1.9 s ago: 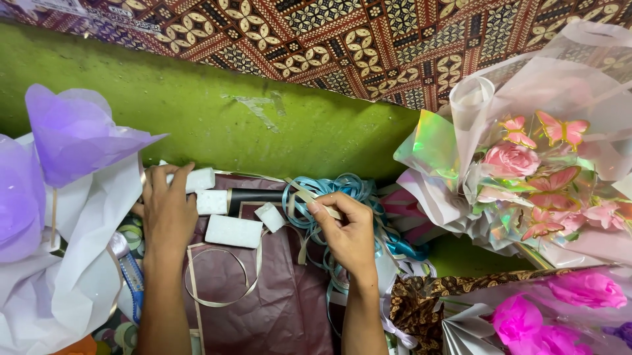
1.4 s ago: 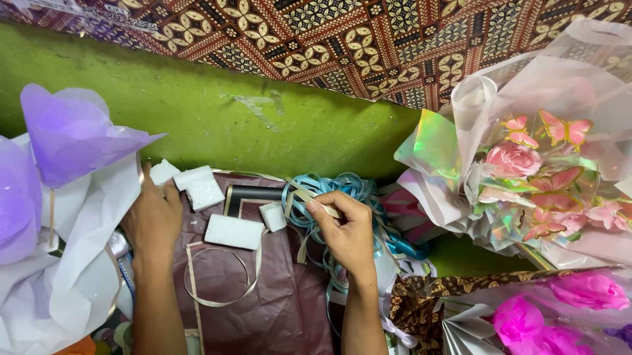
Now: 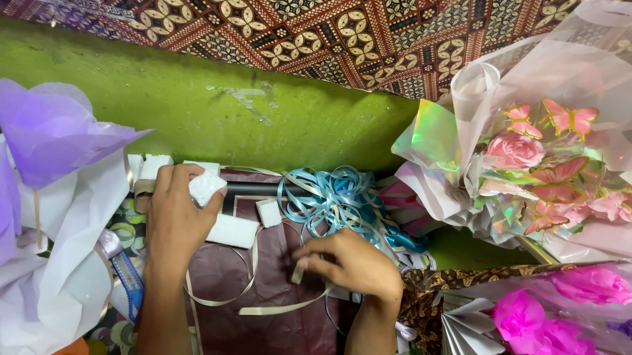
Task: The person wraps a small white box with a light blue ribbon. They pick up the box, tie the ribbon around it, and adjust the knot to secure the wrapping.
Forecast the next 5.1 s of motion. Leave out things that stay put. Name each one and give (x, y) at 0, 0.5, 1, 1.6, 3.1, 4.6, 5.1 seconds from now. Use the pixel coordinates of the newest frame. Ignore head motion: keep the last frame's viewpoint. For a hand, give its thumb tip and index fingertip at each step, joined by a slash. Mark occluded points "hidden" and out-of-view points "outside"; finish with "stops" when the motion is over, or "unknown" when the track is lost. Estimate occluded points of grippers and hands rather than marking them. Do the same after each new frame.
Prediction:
white foam cube: (206, 187) (225, 191) (253, 203) (253, 249) (264, 271) (219, 239) (240, 244)
light blue ribbon: (316, 195) (315, 196) (325, 200) (306, 195) (288, 196) (313, 206) (330, 212)
cream ribbon: (291, 281) (265, 259) stops
left hand: (220, 192)/(200, 175) (238, 199)/(219, 181) (263, 214)/(254, 183) (243, 266)/(266, 230) (278, 270)/(281, 257) (229, 230)/(234, 224) (245, 232)/(250, 225)
right hand: (301, 263)/(294, 265) (327, 223)/(323, 206) (330, 194)/(331, 178) (344, 193)/(349, 164) (295, 253)/(276, 214) (454, 246)/(414, 207) (427, 245)/(383, 203)

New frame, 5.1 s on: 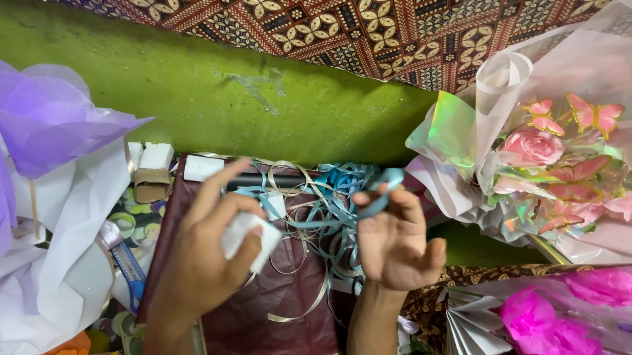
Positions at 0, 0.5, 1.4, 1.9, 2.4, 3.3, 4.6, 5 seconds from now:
white foam cube: (248, 240) (255, 239) (233, 240) (203, 227) (251, 214) (270, 204) (255, 209) (262, 216)
light blue ribbon: (346, 209) (323, 173) (259, 212) (247, 215) (279, 222) (276, 220) (265, 216) (270, 218)
left hand: (253, 227)/(257, 220) (255, 219)/(276, 211) (243, 249)/(223, 264) (207, 227)/(196, 239) (268, 229)/(254, 187) (286, 209)/(287, 193) (229, 195)/(257, 184) (235, 195)/(271, 192)
right hand: (443, 244)/(398, 200) (460, 227)/(412, 194) (376, 182)/(358, 178) (402, 196)/(379, 189) (288, 231)/(294, 228) (293, 207)/(303, 214) (289, 224)/(291, 230) (291, 225)/(295, 230)

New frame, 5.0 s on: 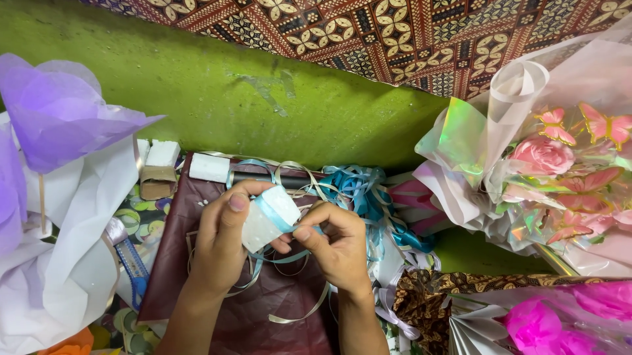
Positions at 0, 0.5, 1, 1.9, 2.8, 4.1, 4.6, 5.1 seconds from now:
white foam cube: (269, 217) (268, 225) (270, 252) (308, 270) (359, 280) (287, 186) (285, 192) (293, 208)
light blue ribbon: (276, 219) (278, 233) (279, 254) (301, 256) (285, 224) (304, 193) (300, 193) (300, 206)
left hand: (243, 195)/(278, 193) (242, 190)/(292, 219) (269, 205)/(298, 253) (320, 235)/(338, 275) (351, 249)/(377, 304) (286, 196)/(269, 173) (274, 196)/(281, 183) (272, 203)/(296, 191)
right hand: (297, 227)/(300, 232) (305, 239)/(307, 237) (307, 253)/(298, 220) (345, 262)/(309, 231) (395, 290)/(348, 252) (333, 218)/(330, 225) (323, 211)/(323, 221) (319, 214)/(325, 210)

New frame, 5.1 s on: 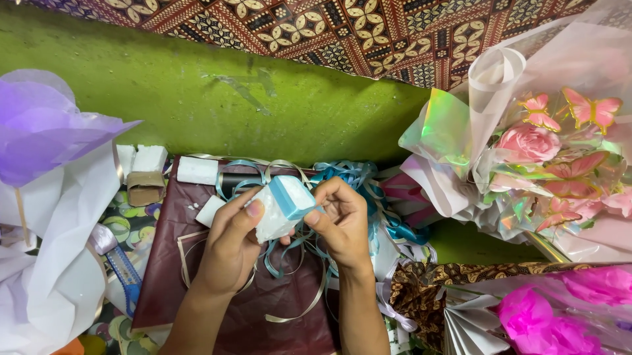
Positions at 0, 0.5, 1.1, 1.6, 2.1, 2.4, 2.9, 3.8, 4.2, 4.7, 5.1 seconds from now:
white foam cube: (281, 207) (287, 206) (277, 185) (297, 205) (291, 198) (293, 201) (276, 185) (276, 183) (280, 187) (292, 200) (288, 196)
light blue ribbon: (288, 204) (298, 199) (291, 181) (306, 195) (297, 191) (298, 197) (287, 186) (285, 182) (286, 186) (300, 193) (295, 187)
left hand: (259, 203)/(284, 189) (258, 195)/(293, 194) (260, 188)/(278, 190) (268, 192)/(311, 206) (273, 197)/(297, 198) (272, 198)/(295, 204) (261, 191)/(274, 189) (254, 183)/(282, 189) (253, 182)/(280, 195) (263, 185)/(302, 207) (273, 196)/(287, 190)
right hand: (306, 212)/(314, 208) (311, 209)/(292, 184) (315, 196)/(313, 207) (321, 212)/(297, 184) (311, 206)/(298, 179) (311, 212)/(295, 182) (307, 196)/(308, 201) (302, 200)/(307, 212) (300, 200)/(305, 211) (307, 208)/(287, 183) (309, 201)/(298, 183)

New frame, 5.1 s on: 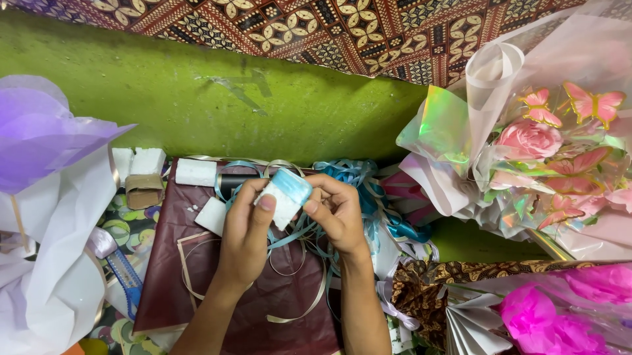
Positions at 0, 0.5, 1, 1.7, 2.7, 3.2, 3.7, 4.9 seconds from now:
white foam cube: (284, 197) (294, 197) (293, 201) (276, 181) (302, 206) (281, 188) (277, 186) (303, 218)
light blue ribbon: (291, 187) (301, 188) (297, 196) (289, 178) (307, 199) (287, 185) (286, 185) (305, 215)
left hand: (269, 197)/(283, 191) (279, 206)/(288, 191) (275, 198)/(299, 209) (283, 195)/(265, 174) (274, 203)/(298, 209) (287, 208)/(269, 183) (283, 204)/(263, 179) (277, 216)/(306, 229)
right hand: (306, 202)/(295, 184) (314, 193)/(293, 173) (308, 206)/(290, 181) (314, 203)/(316, 214) (321, 214)/(293, 183) (304, 200)/(310, 205) (311, 209)/(322, 213) (325, 221)/(306, 193)

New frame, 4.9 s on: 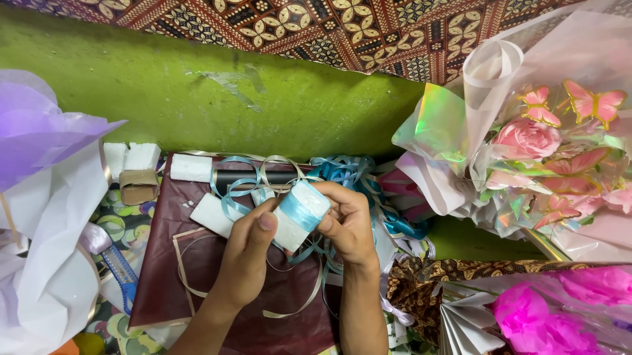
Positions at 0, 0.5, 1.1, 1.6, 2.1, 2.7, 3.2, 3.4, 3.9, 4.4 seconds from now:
white foam cube: (298, 215) (297, 193) (285, 184) (291, 191) (308, 187) (316, 184) (308, 187) (304, 190) (292, 209) (292, 189)
light blue ribbon: (300, 212) (296, 197) (290, 184) (295, 188) (314, 187) (322, 185) (313, 183) (308, 186) (296, 207) (297, 186)
left hand: (272, 214)/(302, 226) (281, 211)/(276, 187) (289, 210)/(266, 176) (289, 215)/(278, 182) (299, 205)/(296, 174) (306, 199)/(307, 171) (292, 191)/(309, 174) (279, 192)/(286, 171) (261, 202)/(309, 209) (260, 193)/(284, 172)
right hand: (321, 219)/(302, 189) (317, 196)/(305, 180) (317, 197)/(322, 204) (320, 194)/(324, 204) (339, 190)/(335, 203) (346, 187)/(341, 201) (340, 195)/(338, 201) (336, 196)/(335, 204) (318, 214)/(308, 186) (315, 193)/(299, 178)

